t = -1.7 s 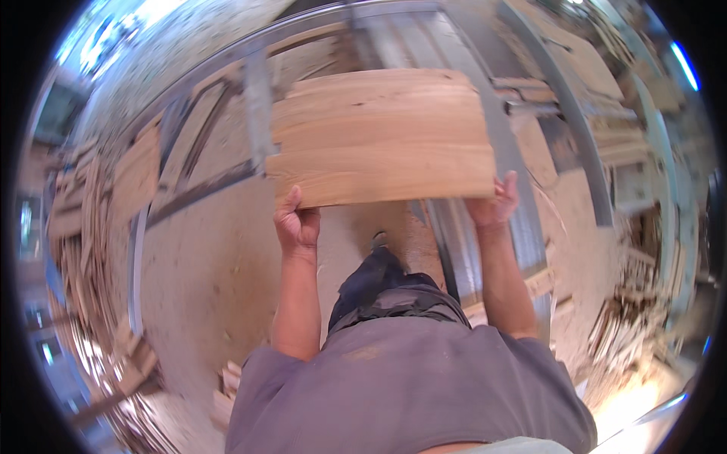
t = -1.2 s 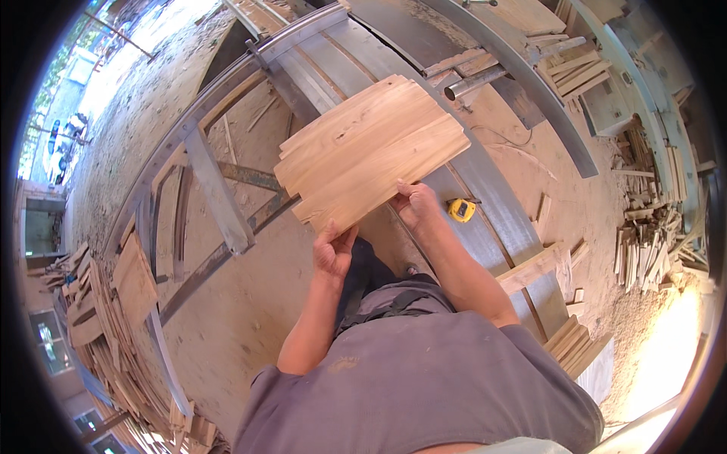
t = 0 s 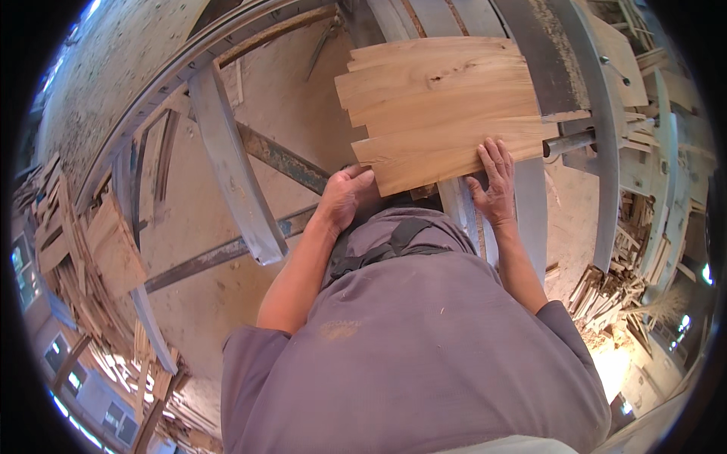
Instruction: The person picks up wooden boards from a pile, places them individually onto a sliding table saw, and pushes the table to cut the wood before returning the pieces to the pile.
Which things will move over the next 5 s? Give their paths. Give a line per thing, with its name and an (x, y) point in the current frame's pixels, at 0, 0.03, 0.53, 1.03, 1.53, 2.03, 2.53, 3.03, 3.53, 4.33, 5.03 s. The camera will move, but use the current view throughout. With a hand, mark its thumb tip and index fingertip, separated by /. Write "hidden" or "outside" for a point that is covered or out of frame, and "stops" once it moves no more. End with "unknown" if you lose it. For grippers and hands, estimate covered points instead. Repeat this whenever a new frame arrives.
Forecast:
knotty wooden panel with stepped ends: (441, 111) (440, 112) (442, 112) (427, 120) (351, 104) (279, 223) (216, 264) (186, 260) (147, 246) (115, 246) (115, 246)
left hand: (370, 171)/(379, 164) (370, 171)/(379, 162) (377, 164)/(374, 154) (346, 174)/(341, 160) (260, 208)/(247, 190) (166, 232)/(157, 218) (165, 266)/(153, 254) (180, 308)/(175, 294) (147, 316)/(144, 302) (281, 321)/(283, 315) (314, 398)/(313, 393)
right hand: (471, 179)/(481, 147) (471, 178)/(480, 146) (472, 177)/(478, 148) (523, 148)/(526, 142) (491, 141)/(488, 128) (374, 147)/(384, 98) (259, 209)/(246, 174) (245, 232)/(244, 211) (185, 214)/(185, 211) (171, 261)/(172, 242) (283, 289)/(288, 288)

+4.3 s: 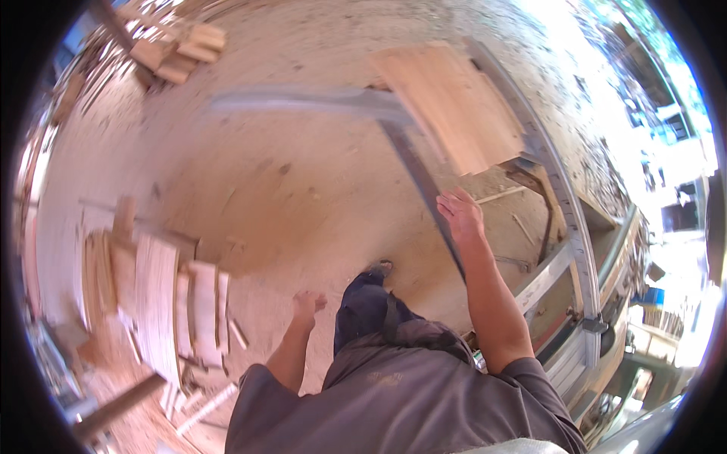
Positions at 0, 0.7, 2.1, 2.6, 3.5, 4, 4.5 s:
wooden panel with a cracked corner: hidden (77, 300) (76, 276) (68, 281) (61, 292) (45, 340) (148, 324)
left hand: (319, 292)/(317, 288) (202, 334)/(205, 328) (95, 307)/(88, 308) (98, 304)/(86, 303) (100, 298)/(100, 295) (76, 348)/(79, 344) (203, 375)/(209, 366)
right hand: (452, 197)/(455, 191) (369, 297)/(369, 301) (215, 294)/(220, 295) (210, 295)/(216, 296) (291, 328)/(298, 327) (163, 324)/(165, 322) (238, 303)/(235, 310)

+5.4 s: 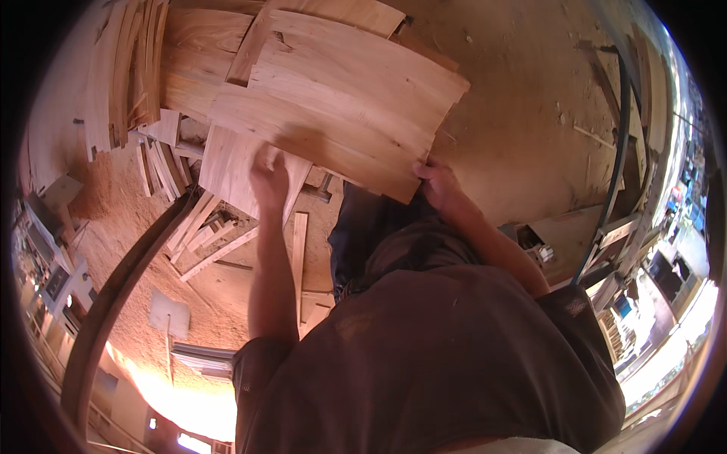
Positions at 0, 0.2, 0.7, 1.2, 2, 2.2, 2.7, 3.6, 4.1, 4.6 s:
wooden panel with a cracked corner: (341, 102) (349, 107) (454, 157) (571, 241) (580, 293) (584, 293) (588, 295) (591, 291) stops
metal sliding saw table with crosscut fence: hidden hidden (555, 299) (555, 299) (555, 299) (555, 299) (555, 299) (565, 297) (569, 297) (578, 294)
left hand: (283, 149)/(272, 143) (252, 98)/(232, 86) (352, 82)/(344, 94) (575, 178)/(562, 175) (595, 267)/(592, 263) (607, 270)/(610, 257) (623, 268)/(622, 261) (628, 243)/(632, 239) (629, 249)/(627, 239) (632, 242)/(631, 232)
right hand: (414, 165)/(409, 153) (431, 167)/(425, 149) (504, 233)/(504, 209) (567, 284)/(566, 278) (562, 297)/(573, 302) (566, 296)/(576, 300) (577, 294)/(585, 297) (585, 293)/(588, 296) (586, 292)/(589, 295) (593, 288)/(595, 291)

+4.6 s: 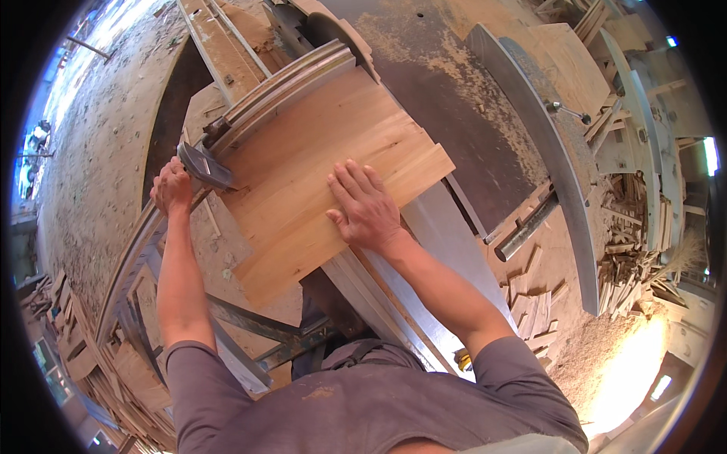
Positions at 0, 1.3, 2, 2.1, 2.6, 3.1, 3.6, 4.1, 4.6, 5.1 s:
wooden panel with a cracked corner: (332, 179) (250, 97) (261, 153) (274, 167) (317, 236) (356, 338) (512, 176) (496, 209) (469, 234) (395, 218)
metal sliding saw table with crosscut fence: (381, 221) (295, 120) (299, 195) (316, 216) (384, 289) (398, 297) stops
left hand: (175, 160)/(174, 164) (157, 87)/(158, 97) (152, 124)/(154, 134) (157, 137)/(157, 142) (275, 312)/(266, 294) (321, 418)/(317, 418) (234, 290)/(203, 240) (341, 257)/(358, 249) (329, 254)/(337, 233) (303, 243)/(303, 222)
right hand: (333, 212)/(334, 178) (268, 108)/(270, 79) (289, 163)/(288, 129) (300, 180)/(298, 144) (355, 244)/(351, 214) (253, 273)/(232, 227) (668, 154)/(655, 134) (601, 217)/(592, 209) (566, 226)/(556, 215) (498, 220)/(491, 213)

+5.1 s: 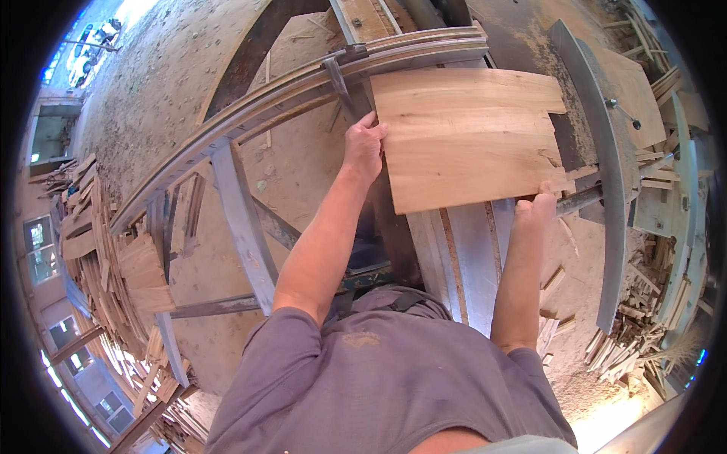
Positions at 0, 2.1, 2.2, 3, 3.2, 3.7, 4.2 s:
wooden panel with a cracked corner: (468, 136) (470, 175) (469, 179) (451, 140) (447, 136) (445, 131) (445, 125)
metal sliding saw table with crosscut fence: (460, 187) (460, 187) (460, 187) (460, 187) (460, 187) (460, 182) (471, 174)
left hand: (388, 124)/(393, 110) (361, 115)/(376, 118) (364, 113)/(380, 118) (380, 125)/(379, 120) (334, 135)/(321, 123) (297, 60)/(294, 71) (302, 57)/(297, 69)
right hand: (549, 179)/(543, 174) (552, 207)/(540, 203) (552, 207)/(540, 203) (527, 176)/(517, 173) (523, 167)/(511, 169) (513, 168)/(516, 192) (449, 161)/(454, 136)

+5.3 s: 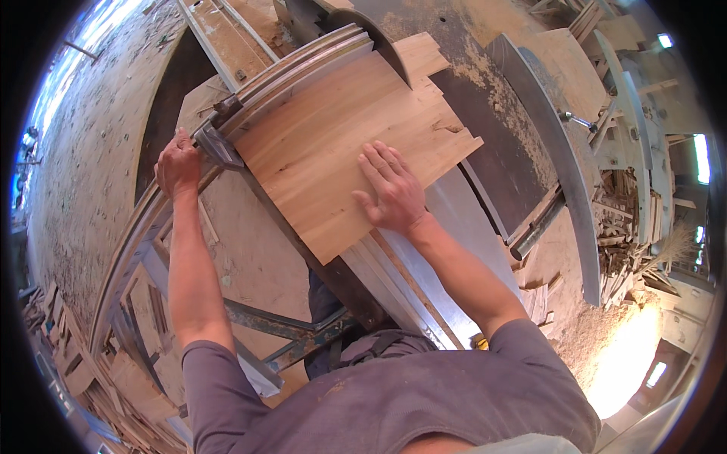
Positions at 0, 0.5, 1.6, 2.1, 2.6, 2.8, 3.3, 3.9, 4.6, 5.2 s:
wooden panel with a cracked corner: (346, 148) (305, 98) (324, 129) (375, 192) (388, 279) (395, 330) (329, 450) outside outside outside
metal sliding saw table with crosscut fence: (392, 210) (355, 153) (382, 189) (453, 253) stops
left hand: (181, 128)/(183, 140) (167, 88)/(167, 100) (181, 110)/(181, 122) (325, 271)/(285, 249) (351, 341)/(310, 321) (338, 380)/(308, 365) outside outside outside/(379, 452) outside
right hand: (360, 192)/(365, 158) (313, 132)/(322, 98) (347, 165)/(351, 130) (425, 201)/(436, 171) (475, 283)/(487, 262) (482, 316)/(470, 306) (414, 426)/(392, 403) outside/(335, 447) outside outside

